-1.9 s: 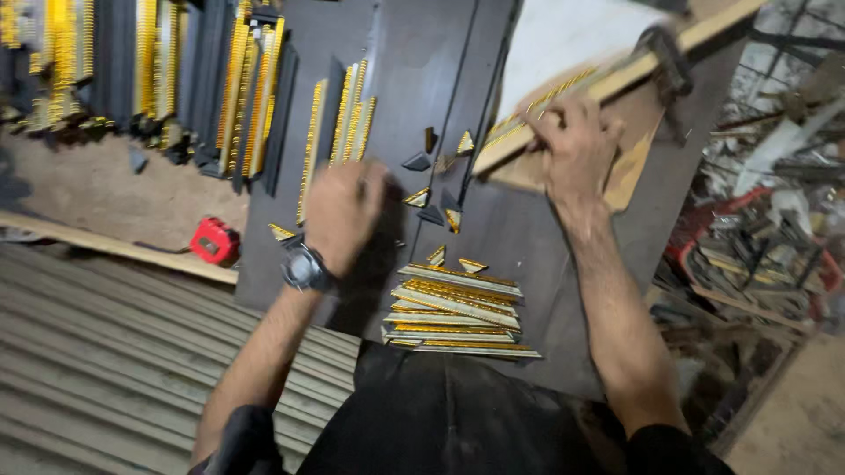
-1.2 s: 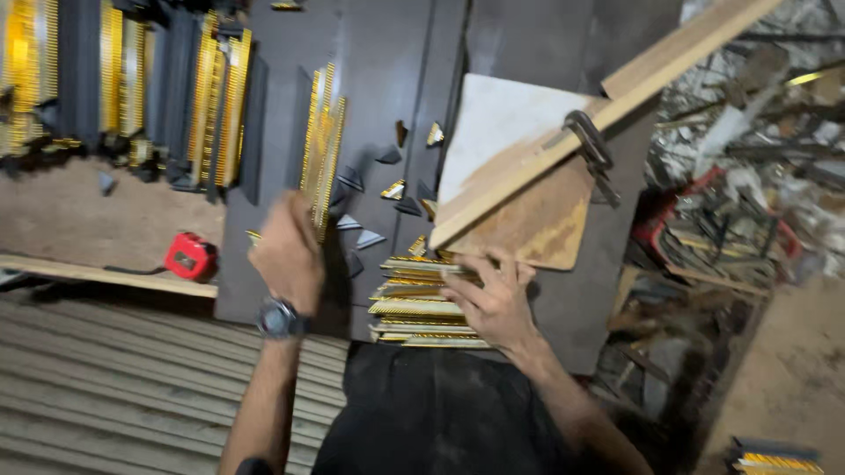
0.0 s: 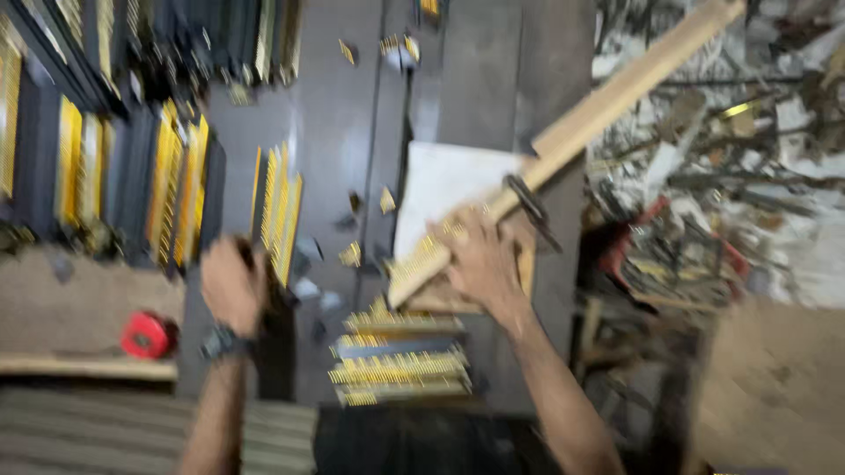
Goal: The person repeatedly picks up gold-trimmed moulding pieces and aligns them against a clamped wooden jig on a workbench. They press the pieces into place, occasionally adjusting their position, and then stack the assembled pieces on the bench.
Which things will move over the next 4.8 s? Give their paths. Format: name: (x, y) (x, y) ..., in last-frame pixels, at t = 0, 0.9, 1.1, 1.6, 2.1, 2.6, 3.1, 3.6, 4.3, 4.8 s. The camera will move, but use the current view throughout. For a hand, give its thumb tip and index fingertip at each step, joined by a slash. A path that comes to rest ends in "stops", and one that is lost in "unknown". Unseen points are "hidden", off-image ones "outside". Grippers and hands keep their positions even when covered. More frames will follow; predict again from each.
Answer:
gold-trimmed moulding strip: (442, 235) (386, 330) (386, 330) (386, 330) hidden hidden hidden hidden hidden hidden
gold-trimmed moulding strip: (257, 205) (406, 252) (404, 241) (428, 210) (379, 310) (392, 322) (392, 322) (392, 322) hidden hidden
gold-trimmed moulding strip: (275, 201) (275, 201) (275, 201) (275, 201) (241, 225) (396, 256) (398, 226) (387, 190) (343, 360) (343, 360)
gold-trimmed moulding strip: (288, 231) (288, 231) (288, 231) (288, 231) (288, 231) (288, 231) (288, 231) (266, 241) (356, 286) (388, 234)
left hand: (261, 257)/(241, 251) (366, 286)/(361, 277) (372, 291)/(362, 292) (252, 267)/(234, 256) (241, 273)/(235, 266) (358, 285)/(354, 275) (371, 279)/(366, 271) (279, 269)/(257, 258) (337, 315)/(332, 296) (357, 276)/(354, 271)
right hand: (438, 266)/(424, 240) (408, 248)/(410, 234) (408, 285)/(402, 250) (431, 225)/(415, 210) (411, 319)/(405, 307) (401, 256)/(402, 234) (418, 263)/(403, 239) (429, 195)/(417, 182) (397, 303)/(389, 284) (400, 274)/(396, 241)

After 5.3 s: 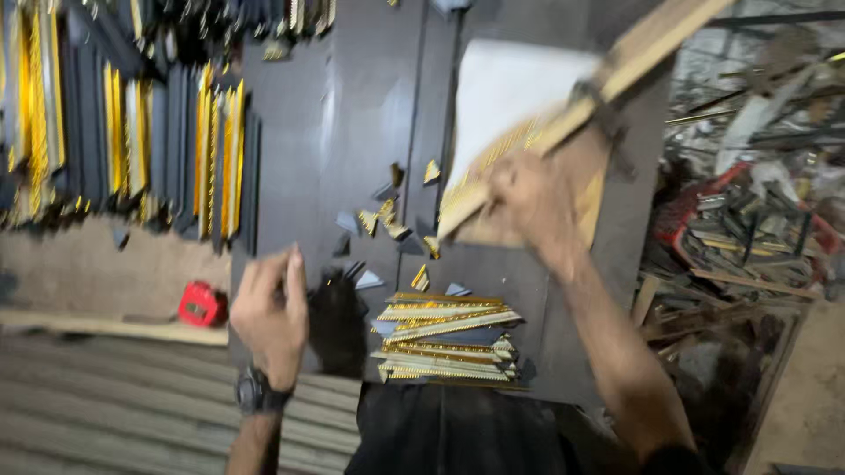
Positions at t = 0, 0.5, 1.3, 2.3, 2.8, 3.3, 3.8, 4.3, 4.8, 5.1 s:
bundle of gold-trimmed moulding strips: (446, 340) (522, 313) (562, 348) (534, 359) (477, 339) (471, 340) (654, 282) outside outside outside
left hand: (293, 225)/(291, 216) (512, 306)/(508, 241) (505, 356)/(510, 297) (521, 383)/(559, 318) (465, 331)/(459, 284) (469, 311)/(468, 282) (638, 325)/(637, 289) outside outside (835, 363)/outside
right hand: (476, 172)/(473, 148) (516, 269)/(515, 259) (529, 362)/(536, 334) (466, 365)/(509, 317) (465, 338)/(499, 282) (490, 327)/(497, 289) (636, 324)/(645, 307) (839, 363)/outside (838, 360)/(843, 360) (839, 422)/(830, 424)

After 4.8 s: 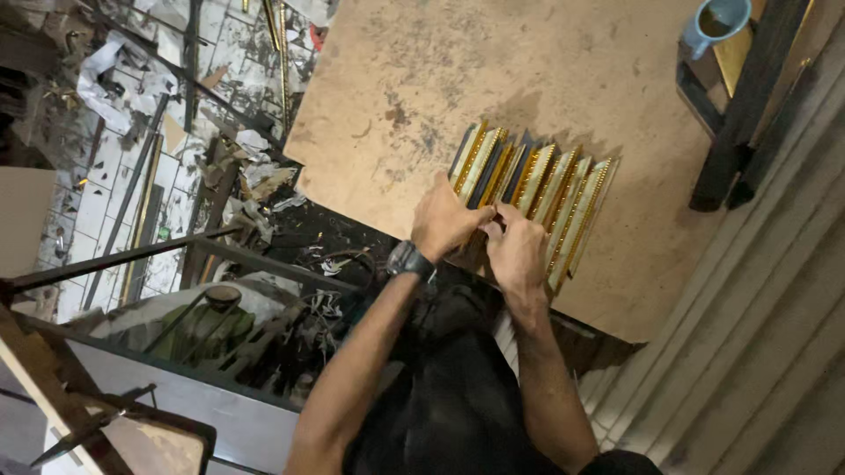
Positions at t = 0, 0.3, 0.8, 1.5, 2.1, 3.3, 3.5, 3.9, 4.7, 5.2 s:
bundle of gold-trimmed moulding strips: (491, 172) (488, 180) (495, 189) (506, 195) stops
left hand: (490, 214)/(447, 181) (499, 216)/(439, 177) (511, 209)/(447, 177) (411, 362)/(406, 347) outside outside outside outside outside outside
right hand: (487, 224)/(494, 209) (595, 213)/(614, 200) (533, 222)/(575, 199) (496, 237)/(523, 210) outside/(118, 457) outside/(132, 442) (137, 471)/(131, 439) (133, 452)/(114, 427) outside/(87, 466) (107, 473)/(92, 457)

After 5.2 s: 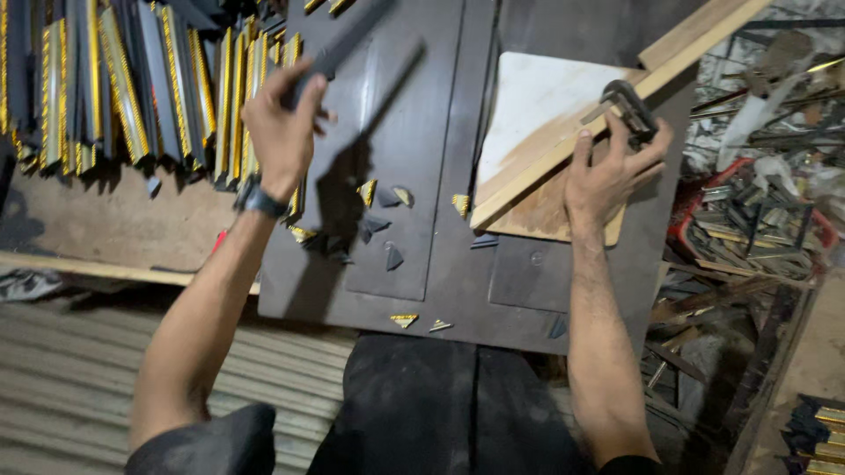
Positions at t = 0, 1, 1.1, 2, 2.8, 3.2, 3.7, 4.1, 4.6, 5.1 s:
gold-trimmed moulding strip: (341, 46) (420, 332) (415, 277) (510, 209) (524, 107) (522, 174) (506, 202) (499, 254) stops
gold-trimmed moulding strip: hidden hidden hidden hidden hidden hidden (326, 81) (503, 194) (524, 132) (533, 99)
gold-trimmed moulding strip: hidden hidden hidden hidden hidden hidden hidden (303, 92) (303, 92) (321, 108)
left hand: (323, 80)/(316, 64) (377, 310)/(385, 299) (359, 282)/(361, 266) (440, 256)/(441, 238) (429, 180)/(422, 179) (307, 120)/(264, 96) (311, 123)/(301, 116) (467, 226)/(462, 221) (457, 211)/(448, 208) (316, 133)/(294, 117)
right hand: (585, 134)/(613, 117) (587, 134)/(611, 117) (584, 137)/(607, 118) (577, 365)/(604, 364) (538, 122)/(534, 115) (541, 206)/(525, 194) (522, 212)/(499, 208) (480, 220)/(481, 208) (499, 217)/(495, 182) (521, 164)/(509, 141)

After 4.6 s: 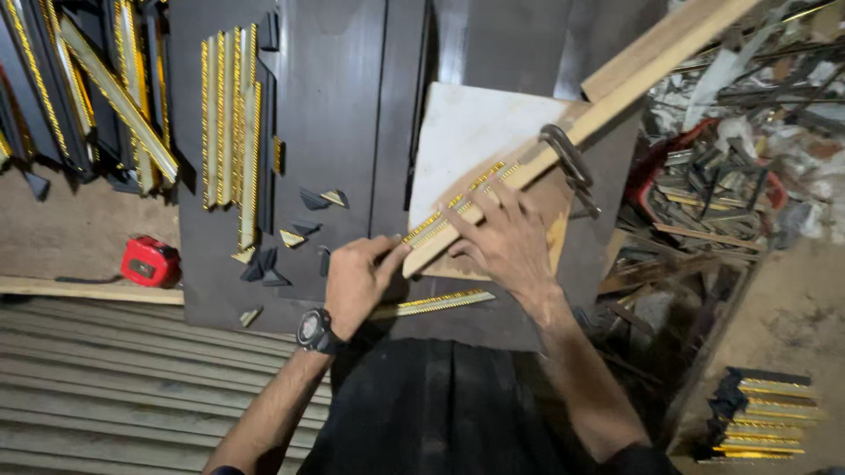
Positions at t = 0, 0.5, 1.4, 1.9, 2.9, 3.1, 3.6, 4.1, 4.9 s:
gold-trimmed moulding strip: (458, 205) (479, 180) (428, 333) stops
gold-trimmed moulding strip: (210, 121) (247, 140) (458, 202) (501, 77) (424, 316) stops
gold-trimmed moulding strip: (250, 165) (250, 165) (250, 165) (250, 165) (449, 217) (467, 193) (459, 182) (402, 312) hidden
gold-trimmed moulding strip: hidden hidden hidden hidden (241, 132) (241, 132) (241, 132) (234, 170) (484, 170)
left hand: (408, 251)/(400, 245) (251, 161)/(224, 144) (412, 233)/(406, 223) (315, 176)/(309, 175) (401, 237)/(397, 226) (424, 224)/(416, 222) (263, 185)/(240, 169) (255, 221)/(248, 211) (419, 201)/(413, 195)
right hand: (456, 254)/(451, 217) (480, 197)/(466, 173) (481, 248)/(479, 232) (505, 104)/(506, 94) (482, 245)/(476, 230) (472, 229)/(460, 198) (474, 182)/(459, 162) (426, 299)/(418, 285) (481, 196)/(465, 166)

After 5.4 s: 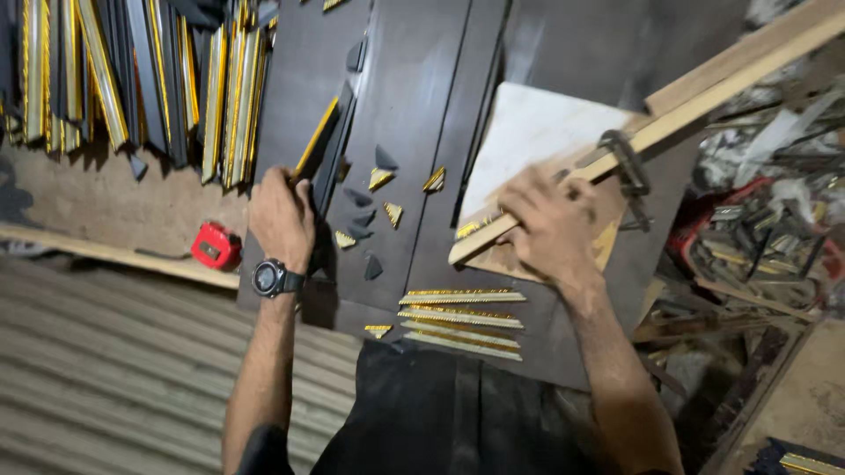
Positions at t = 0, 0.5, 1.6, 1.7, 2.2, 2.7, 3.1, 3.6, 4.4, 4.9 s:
gold-trimmed moulding strip: (502, 211) (479, 314) (479, 314) (479, 314) (479, 314) hidden hidden hidden hidden hidden
gold-trimmed moulding strip: (314, 140) (474, 243) (488, 232) (475, 263) (451, 311) (451, 311) (451, 311) (451, 311) hidden hidden
gold-trimmed moulding strip: (335, 158) (335, 158) (307, 157) (267, 163) (471, 211) (518, 143) (508, 205) (483, 235) (456, 300) (456, 300)
gold-trimmed moulding strip: hidden hidden hidden hidden hidden hidden (228, 68) (279, 121) (470, 239) (495, 189)
left hand: (304, 188)/(289, 181) (441, 260)/(449, 233) (292, 203)/(270, 192) (283, 195)/(253, 187) (429, 239)/(422, 225) (387, 216)/(378, 218) (270, 115)/(239, 81) (284, 175)/(285, 138) (433, 250)/(444, 233) (444, 229)/(433, 234)
right hand: (520, 235)/(508, 216) (480, 233)/(476, 225) (502, 235)/(488, 222) (495, 248)/(476, 245) (481, 202)/(486, 194) (521, 159)/(515, 135) (503, 241)/(489, 217) (491, 237)/(489, 218) (499, 222)/(492, 210) (488, 243)/(478, 206)

